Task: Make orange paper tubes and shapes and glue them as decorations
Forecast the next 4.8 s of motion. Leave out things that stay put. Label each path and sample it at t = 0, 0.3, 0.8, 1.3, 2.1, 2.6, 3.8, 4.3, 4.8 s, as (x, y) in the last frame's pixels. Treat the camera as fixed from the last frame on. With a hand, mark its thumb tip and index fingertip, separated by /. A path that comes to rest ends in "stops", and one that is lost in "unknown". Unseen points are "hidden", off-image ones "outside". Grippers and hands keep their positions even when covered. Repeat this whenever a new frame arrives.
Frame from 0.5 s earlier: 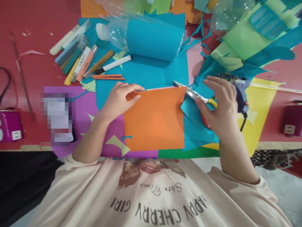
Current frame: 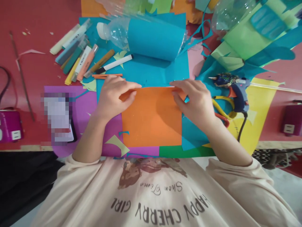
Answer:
left hand: (135, 89)/(141, 90) (132, 87)/(139, 86) (139, 89)/(145, 88) (158, 132)/(167, 120) (152, 124)/(156, 110) (153, 125)/(155, 110) (152, 124)/(155, 109) stops
right hand: (175, 92)/(167, 87) (185, 88)/(181, 83) (169, 102)/(160, 83) (169, 102)/(161, 91) (162, 119)/(159, 106) (161, 121)/(158, 107) (159, 122)/(158, 106) (158, 122)/(159, 102) (159, 122)/(159, 101)

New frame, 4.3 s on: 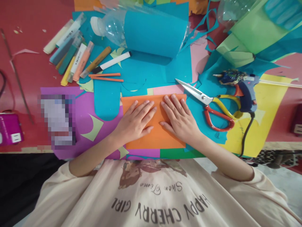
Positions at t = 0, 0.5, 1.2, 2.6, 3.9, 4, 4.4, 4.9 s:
left hand: (151, 124)/(155, 109) (151, 124)/(155, 108) (154, 122)/(156, 104) (153, 122)/(156, 105) (153, 122)/(156, 107) (153, 122)/(155, 108) (155, 121)/(155, 106) (144, 122)/(143, 104)
right hand: (159, 123)/(159, 102) (159, 123)/(160, 101) (160, 122)/(163, 104) (160, 122)/(162, 104) (163, 115)/(160, 110) (161, 114)/(158, 109) (165, 109)/(161, 109) (174, 108)/(173, 108)

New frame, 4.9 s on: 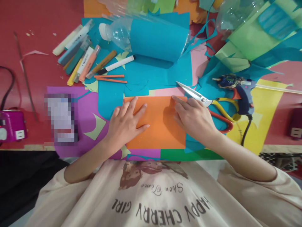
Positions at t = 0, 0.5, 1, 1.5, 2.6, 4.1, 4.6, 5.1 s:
orange paper sheet: (156, 122) (155, 122) (155, 122) (153, 124) (129, 50) (148, 52) (149, 54) (149, 59)
scissors with red and yellow handles: (207, 103) (207, 103) (207, 103) (207, 102) (240, 115) hidden hidden (184, 130)
left hand: (146, 122)/(145, 105) (141, 122)/(139, 104) (140, 112)/(141, 103) (142, 101)/(144, 101) (126, 84)/(128, 74) (129, 89)/(130, 75) (131, 89)/(129, 79) (131, 90)/(129, 80)
right hand: (175, 109)/(173, 110) (185, 110)/(184, 112) (202, 113)/(197, 110) (219, 119)/(216, 103) (234, 129)/(223, 121) unknown

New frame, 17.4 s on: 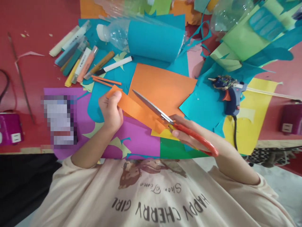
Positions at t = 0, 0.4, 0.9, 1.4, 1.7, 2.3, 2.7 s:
orange paper strip: (137, 110) (142, 109) (144, 112) (141, 111) (145, 117) (167, 90) (166, 92)
scissors with red and yellow handles: (172, 123) (184, 96) (170, 92) (150, 75) stops
left hand: (119, 91)/(114, 104) (127, 88)/(123, 95) (132, 91)/(129, 94) (139, 93)/(136, 91) (146, 93)/(142, 94) (154, 105)/(154, 94) (146, 99)/(149, 93)
right hand: (170, 133)/(170, 130) (186, 106)/(182, 96) (175, 101)/(171, 89) (156, 84)/(152, 78) (153, 101)/(155, 106) (169, 88)/(165, 93) (216, 63)/(190, 69)

